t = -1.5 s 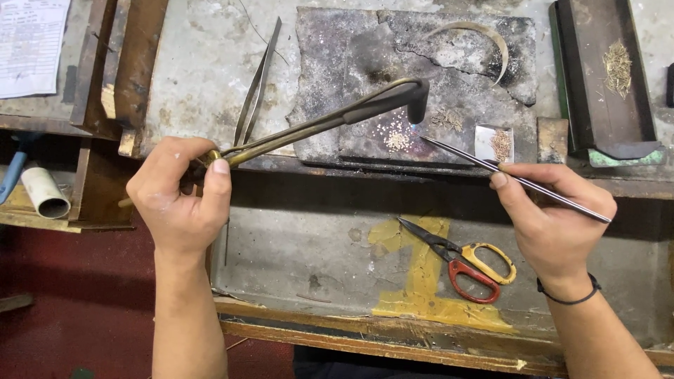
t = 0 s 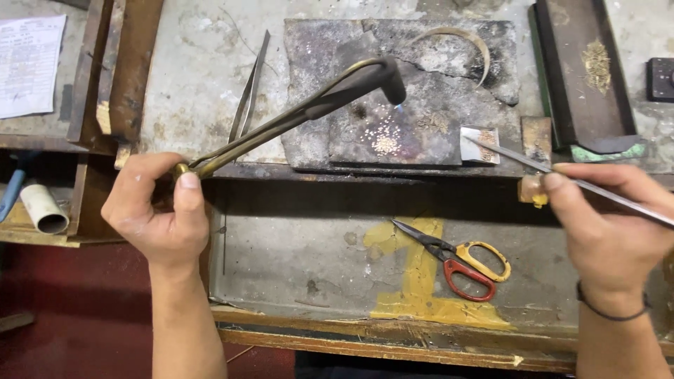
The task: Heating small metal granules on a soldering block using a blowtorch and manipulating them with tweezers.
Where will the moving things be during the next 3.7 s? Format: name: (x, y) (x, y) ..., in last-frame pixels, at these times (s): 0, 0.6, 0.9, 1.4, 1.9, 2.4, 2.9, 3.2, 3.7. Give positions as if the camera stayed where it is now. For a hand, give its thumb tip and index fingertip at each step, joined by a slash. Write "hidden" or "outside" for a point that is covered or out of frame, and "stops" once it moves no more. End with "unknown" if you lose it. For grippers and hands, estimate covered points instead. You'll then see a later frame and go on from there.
brass blowtorch with black nozzle: (290, 120) (293, 121) (291, 122) (293, 121) (296, 122) (296, 123) (298, 124) (302, 128) (307, 129)
long straight steel tweezers: (569, 180) (591, 173) (600, 175) (547, 182) (536, 180) (543, 187) (539, 186) (534, 179) (489, 178)
left hand: (185, 174)/(186, 164) (189, 175)/(186, 164) (189, 175)/(185, 163) (190, 175)/(188, 164) (190, 174)/(190, 164) (191, 174)/(190, 164) (192, 174)/(190, 165) (200, 172)/(200, 166) (205, 171)/(204, 163)
right hand: (553, 168)/(565, 165) (573, 163)/(583, 160) (577, 164)/(588, 159) (532, 170)/(540, 166) (522, 169)/(529, 166) (528, 175)/(536, 171) (519, 179)/(528, 174) (516, 174)/(523, 169) (478, 176)/(484, 171)

